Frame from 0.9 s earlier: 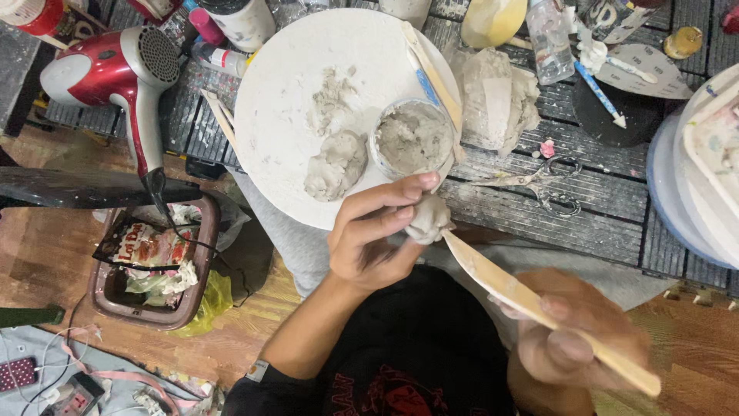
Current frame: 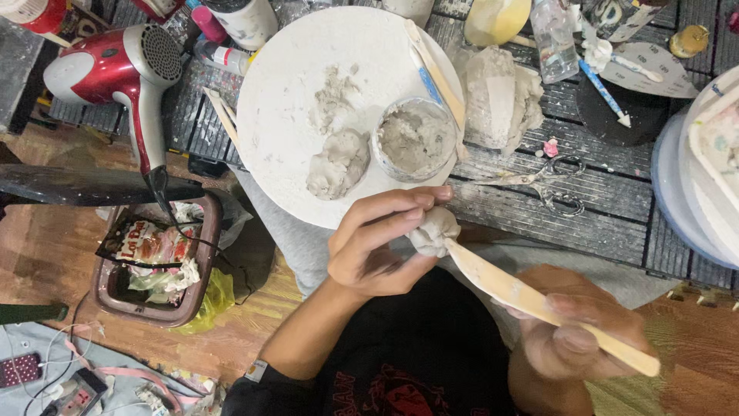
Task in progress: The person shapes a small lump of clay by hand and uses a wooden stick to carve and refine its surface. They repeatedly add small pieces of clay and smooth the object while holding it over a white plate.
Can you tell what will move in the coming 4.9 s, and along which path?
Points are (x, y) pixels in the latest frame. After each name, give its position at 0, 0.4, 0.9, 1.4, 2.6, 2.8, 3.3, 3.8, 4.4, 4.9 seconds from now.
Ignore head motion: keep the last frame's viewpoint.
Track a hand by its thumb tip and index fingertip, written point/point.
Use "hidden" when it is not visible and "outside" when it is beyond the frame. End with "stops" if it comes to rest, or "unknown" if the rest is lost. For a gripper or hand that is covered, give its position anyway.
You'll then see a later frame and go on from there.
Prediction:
small grooved clay ball: (434, 232) (439, 238) (441, 243) (442, 247) (426, 248) (427, 250) (423, 239) (435, 247) (441, 253) (443, 251)
wooden sculpting knife: (545, 309) (558, 299) (583, 322) (582, 323) (526, 328) (528, 335) (612, 341) (603, 200) (597, 215) (598, 235)
left hand: (447, 247)/(421, 211) (452, 251)/(429, 214) (448, 256)/(435, 227) (447, 257)/(435, 229) (438, 271)/(421, 217) (436, 274)/(421, 222) (398, 250)/(440, 199) (403, 236)/(457, 223) (407, 235)/(458, 235) (410, 233)/(460, 234)
right hand: (576, 341)/(564, 301) (596, 306)/(595, 287) (605, 333)/(597, 304) (609, 334)/(602, 304) (519, 353)/(517, 332) (528, 373)/(536, 354) (622, 350)/(629, 338) (663, 185)/(635, 201) (660, 221)/(637, 217) (675, 246)/(622, 221)

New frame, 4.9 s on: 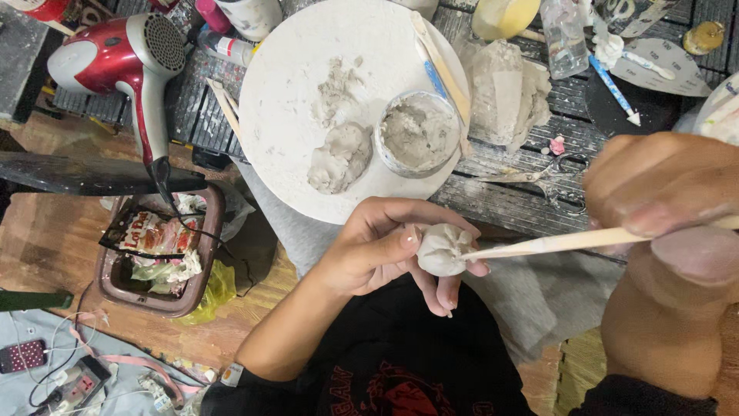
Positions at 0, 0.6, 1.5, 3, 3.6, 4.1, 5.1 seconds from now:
small grooved clay ball: (445, 250) (450, 251) (450, 263) (450, 273) (382, 257) (383, 266) (395, 234)
wooden sculpting knife: (606, 237) (601, 244) (603, 244) (603, 229) (569, 219) (509, 219) (506, 231)
left hand: (412, 230)/(463, 232) (415, 229)/(467, 234) (416, 242)/(468, 240) (427, 301)/(438, 250) (366, 282)/(382, 225) (360, 289)/(384, 235) (372, 253)/(400, 204)
right hand: (687, 250)/(631, 222) (695, 251)/(640, 228) (682, 229)/(631, 217) (735, 242)/(655, 230) (608, 231)/(595, 219) (534, 230)/(521, 212) (507, 248)/(513, 237)

